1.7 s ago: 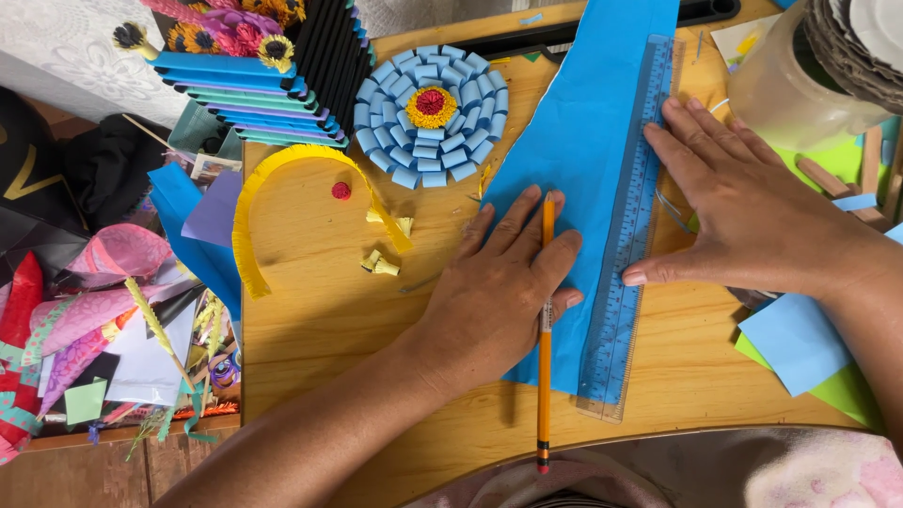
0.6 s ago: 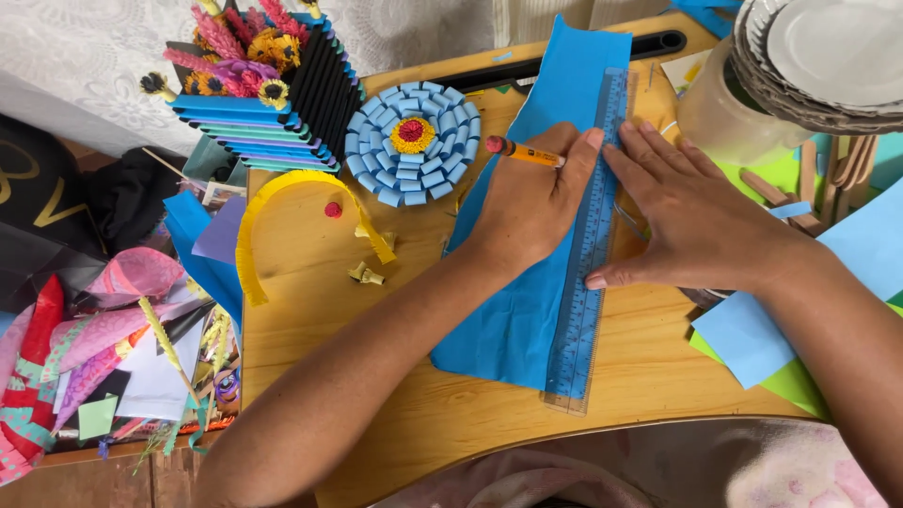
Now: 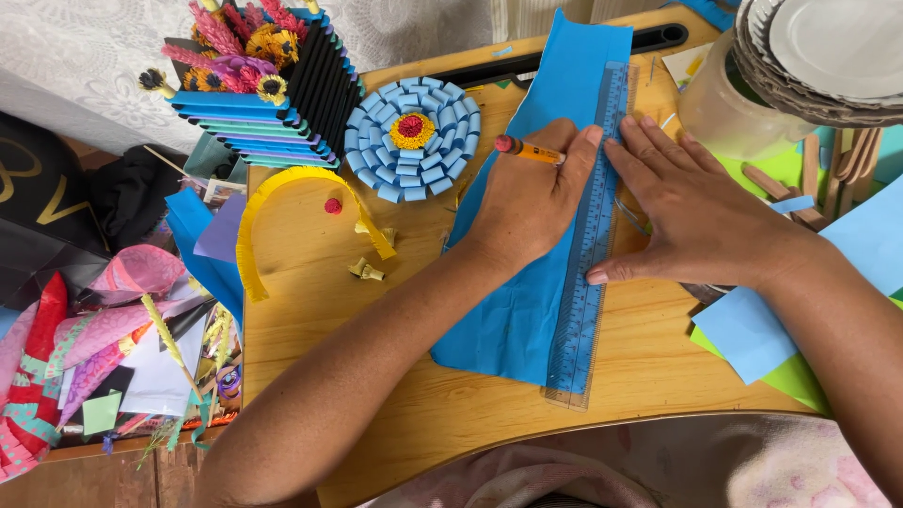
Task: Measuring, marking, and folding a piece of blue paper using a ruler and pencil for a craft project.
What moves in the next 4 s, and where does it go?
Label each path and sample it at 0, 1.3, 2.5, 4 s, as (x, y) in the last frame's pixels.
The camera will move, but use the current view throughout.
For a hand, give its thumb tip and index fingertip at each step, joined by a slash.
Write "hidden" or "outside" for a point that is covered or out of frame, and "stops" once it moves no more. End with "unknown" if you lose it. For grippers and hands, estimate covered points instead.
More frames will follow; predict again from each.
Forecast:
orange pencil: (542, 155) (465, 269) (528, 111) (423, 329)
clear plastic ruler: (591, 233) (622, 249) (648, 272) (666, 270)
long bright blue paper sheet: (543, 223) (549, 227) (555, 200) (490, 318)
left hand: (595, 133)/(566, 176) (497, 214)/(490, 194) (523, 97)/(527, 74) (448, 280)/(432, 288)
right hand: (590, 281)/(602, 133) (623, 292)/(635, 139) (658, 182)/(656, 128) (697, 429)/(639, 354)

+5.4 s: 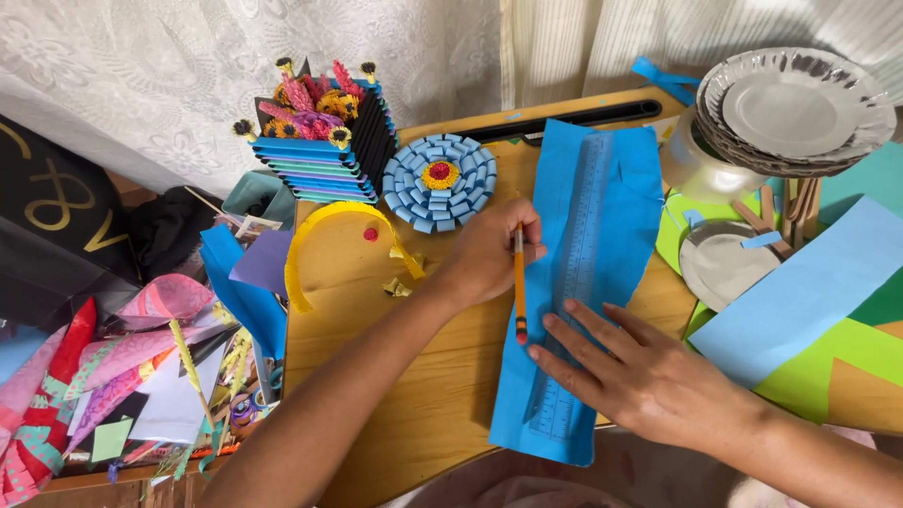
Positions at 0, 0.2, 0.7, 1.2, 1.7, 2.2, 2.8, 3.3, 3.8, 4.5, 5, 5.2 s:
orange pencil: (519, 271) (487, 258) (546, 278) (543, 272) (538, 261) (519, 289) (527, 298) (526, 289) stops
clear plastic ruler: (574, 279) (584, 274) (589, 267) (583, 277) (572, 285) (563, 296) (562, 298) (564, 292) (561, 295) (563, 290) stops
long bright blue paper sheet: (581, 282) (585, 271) (598, 281) (592, 291) (590, 290) (585, 304) (601, 303) (600, 296) (595, 298) (597, 289) stops
left hand: (546, 249)/(534, 245) (544, 233)/(525, 232) (553, 259)/(553, 253) (546, 264)/(546, 258) (553, 268)/(544, 236) (540, 281)/(534, 259) (557, 283)/(552, 252) (541, 265)/(537, 254) stops
right hand: (582, 374)/(532, 351) (582, 370)/(535, 344) (561, 376)/(551, 346) (691, 306)/(608, 285) (638, 314)/(612, 295) (569, 282)/(588, 200) (568, 277)/(577, 196) (567, 280)/(571, 194) (563, 285)/(577, 192) (565, 285)/(579, 185) stops

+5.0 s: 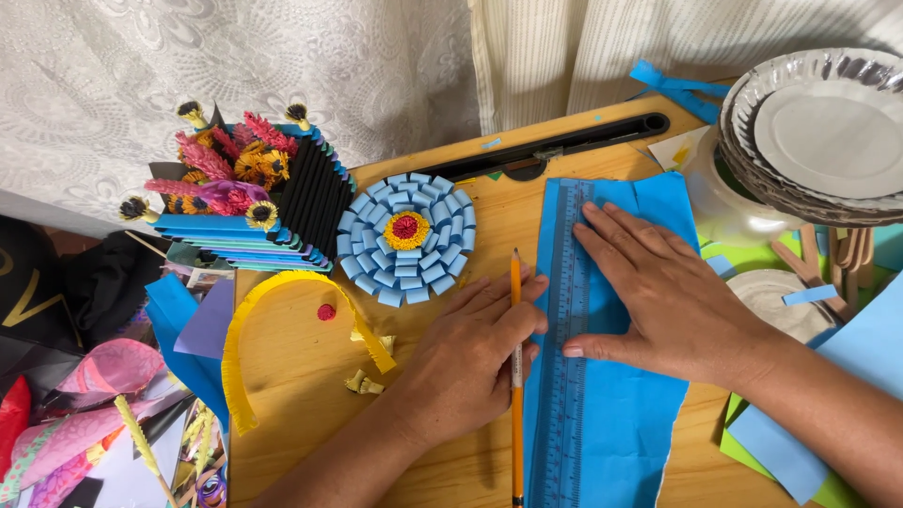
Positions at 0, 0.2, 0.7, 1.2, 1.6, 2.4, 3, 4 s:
left hand: (534, 344)/(533, 338) (530, 346)/(537, 338) (531, 345)/(540, 338) (529, 344)/(539, 339) (530, 348)/(537, 339) (539, 350)/(536, 331) (543, 370)/(534, 336) (545, 370)/(537, 338)

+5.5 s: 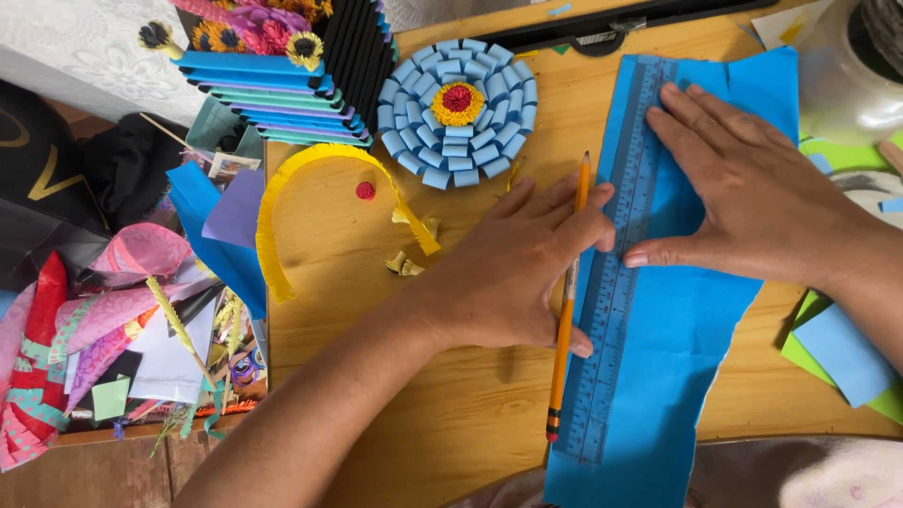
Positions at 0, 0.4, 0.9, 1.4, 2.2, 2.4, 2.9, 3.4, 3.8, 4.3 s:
orange pencil: (569, 294) (569, 295) (569, 297) (568, 296) (569, 298) (526, 181) (608, 64) (616, 69) (630, 71) (628, 136)
left hand: (589, 365)/(599, 260) (586, 365)/(598, 259) (597, 359)/(597, 256) (592, 361)/(598, 257) (612, 347)/(609, 255) (622, 152)/(639, 137) (650, 49)/(645, 68) (658, 47)/(649, 64) (666, 50)/(653, 70) (663, 116)/(640, 137)

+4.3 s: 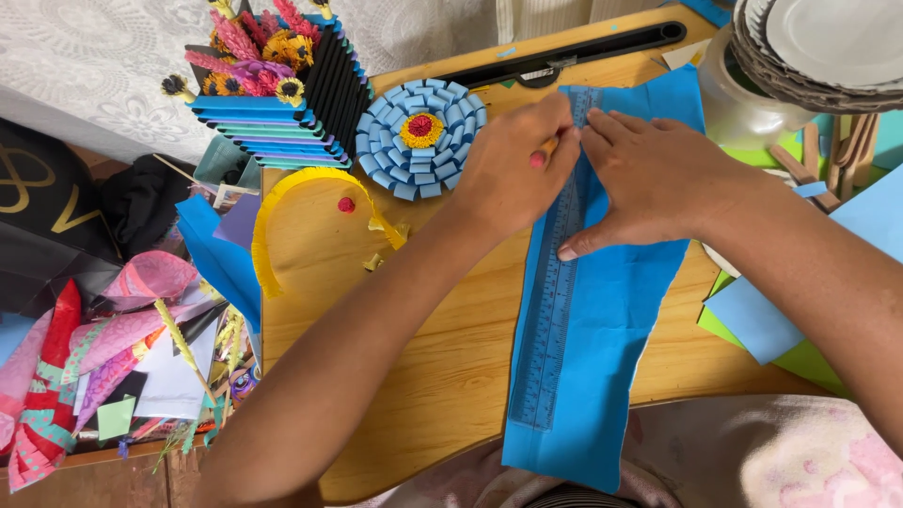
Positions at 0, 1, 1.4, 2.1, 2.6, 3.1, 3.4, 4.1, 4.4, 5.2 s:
orange pencil: (549, 147) (488, 341) (506, 338) (493, 325) (524, 293) (512, 361) (511, 370) (519, 283) (501, 267) (497, 273)
clear plastic ruler: (557, 254) (559, 249) (555, 254) (554, 253) (562, 262) (559, 294) (560, 301) (563, 229) (563, 233) (555, 233)
long bright blue paper sheet: (602, 268) (604, 266) (601, 271) (599, 271) (604, 237) (600, 251) (607, 249) (605, 189) stops
left hand: (574, 130)/(557, 147) (538, 315)/(527, 315) (531, 373)/(534, 315) (531, 317)/(519, 291) (561, 298)/(551, 257) (553, 367)/(542, 311) (552, 374)/(546, 317) (563, 295)/(549, 250) (533, 267)/(529, 238) (527, 260)/(527, 240)
right hand: (560, 255)/(574, 125) (569, 253)/(582, 128) (566, 256)/(582, 129) (592, 292)/(589, 193) (592, 242)/(591, 155) (659, 188)/(655, 138) (685, 180)/(676, 115) (585, 252)/(569, 153) (574, 268)/(569, 158) (563, 274)/(565, 159)

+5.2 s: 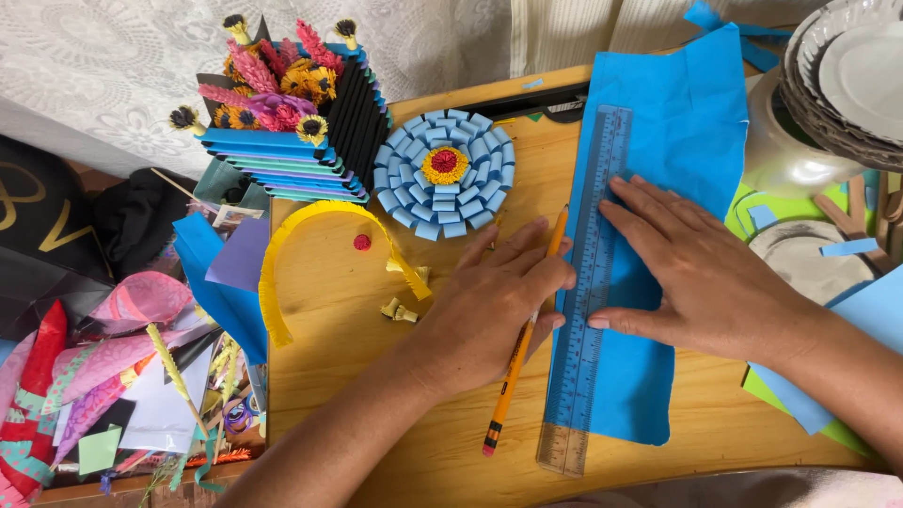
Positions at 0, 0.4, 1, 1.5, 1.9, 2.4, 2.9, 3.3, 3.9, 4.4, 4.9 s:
orange pencil: (528, 327) (529, 329) (527, 320) (527, 319) (527, 319) (528, 321) (528, 321) (529, 321) (530, 320) (531, 321) (505, 296)
left hand: (561, 314)/(561, 294) (558, 312)/(560, 295) (547, 298)/(553, 287) (547, 302)/(554, 287) (548, 300)/(554, 288) (548, 301)/(552, 289) (548, 301)/(553, 291) (548, 300)/(553, 290) (549, 301)/(554, 291) (548, 301)/(554, 293) (569, 251)/(569, 263)

